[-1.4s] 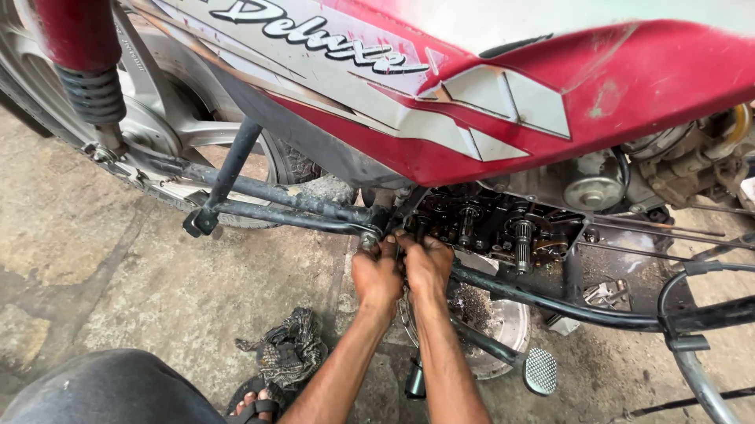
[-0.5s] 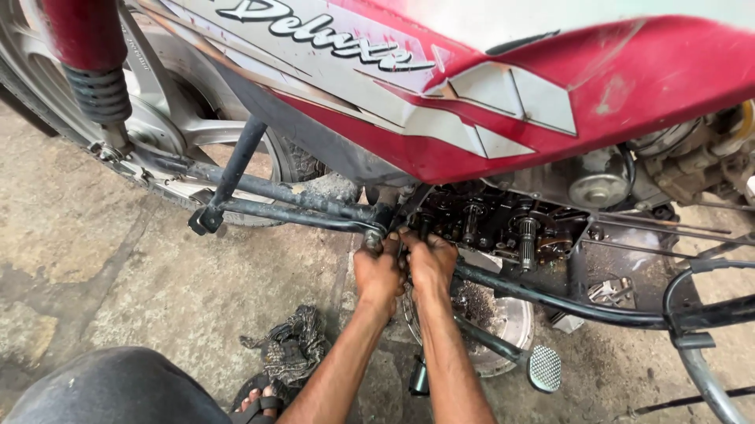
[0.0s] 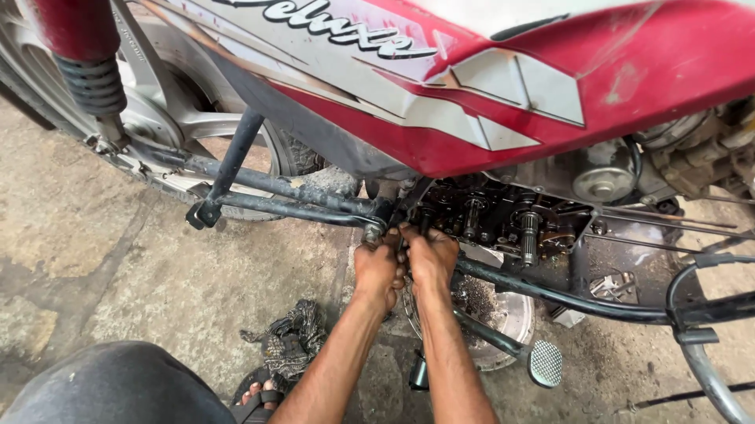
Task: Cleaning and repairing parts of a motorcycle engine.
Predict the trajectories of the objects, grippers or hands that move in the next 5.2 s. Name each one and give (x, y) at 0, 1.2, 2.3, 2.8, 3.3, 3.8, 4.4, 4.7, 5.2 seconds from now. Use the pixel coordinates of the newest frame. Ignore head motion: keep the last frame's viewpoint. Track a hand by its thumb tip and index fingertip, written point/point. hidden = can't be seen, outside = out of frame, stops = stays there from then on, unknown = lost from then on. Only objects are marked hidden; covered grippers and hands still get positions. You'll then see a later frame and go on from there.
dirty grey rag: (291, 342) (291, 342) (373, 376) (480, 235) (590, 262) (548, 247) (424, 228) (414, 224) (386, 286)
flat metal scraper blade: hidden (459, 285) (270, 322) (341, 331) (367, 335) (393, 354) (387, 369) (353, 357) (392, 336)
left hand: (394, 234)/(402, 248) (442, 288)/(442, 298) (250, 333)/(273, 344) (325, 335)/(339, 357) (346, 339)/(351, 353) (379, 355)/(386, 382) (362, 365)/(382, 397) (339, 357)/(358, 390) (388, 350)/(400, 369)
right hand: (403, 229)/(404, 237) (471, 274)/(464, 278) (410, 393)/(386, 330) (535, 271)/(520, 227) (678, 304)/(638, 260) (596, 288)/(579, 235) (472, 249)/(477, 193) (421, 266)/(418, 232) outside/(313, 411)

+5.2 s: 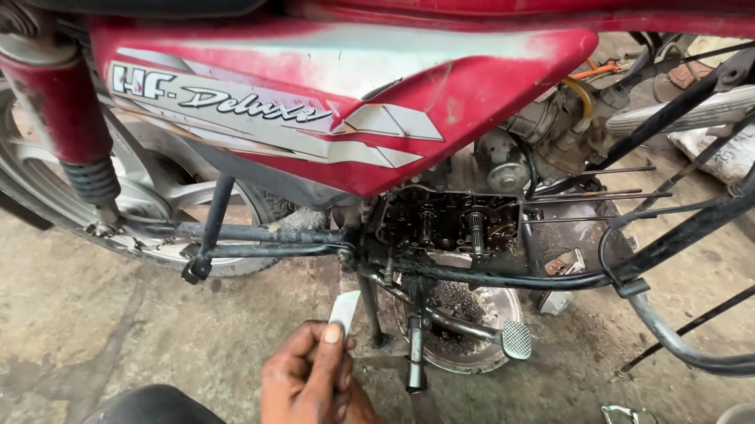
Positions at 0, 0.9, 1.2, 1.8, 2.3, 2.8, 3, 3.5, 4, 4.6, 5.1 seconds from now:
dirty grey rag: (364, 301) (341, 406) stops
flat metal scraper blade: (341, 319) (376, 214) (363, 212) hidden hidden hidden hidden hidden hidden hidden hidden
left hand: (338, 330)/(352, 345) (369, 219)/(373, 225) (361, 216)/(363, 220) (362, 215)/(362, 217) stops
right hand: outside/(308, 416) (385, 223)/(374, 229) (375, 216)/(370, 212) (378, 217)/(369, 217) (374, 211)/(367, 209) stops

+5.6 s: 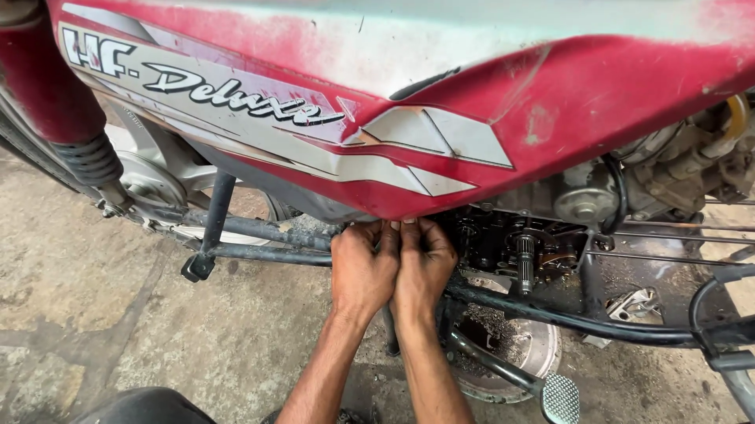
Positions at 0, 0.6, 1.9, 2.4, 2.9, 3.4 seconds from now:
dirty grey rag: (352, 417) (352, 417) (332, 388) (354, 380) (351, 404) (362, 341)
flat metal scraper blade: hidden hidden (354, 343) (358, 351) (362, 357) (413, 329)
left hand: (394, 221)/(393, 222) (402, 228)/(403, 234) (336, 336)/(320, 345) (359, 357)/(335, 344) (329, 347)/(322, 358) (334, 302)/(329, 302)
right hand: (409, 214)/(397, 218) (417, 224)/(407, 225) (340, 371)/(331, 354) (368, 354)/(348, 347) (351, 373)/(332, 363) (392, 348)/(375, 341)

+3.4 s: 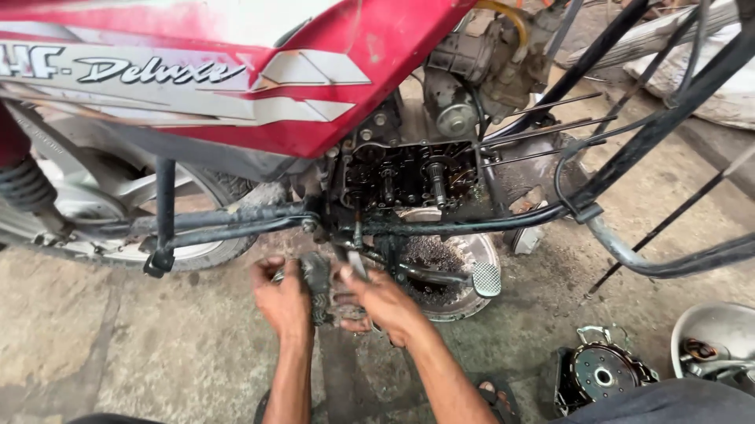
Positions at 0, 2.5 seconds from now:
left hand: (289, 262)/(286, 267) (515, 321)/(513, 308)

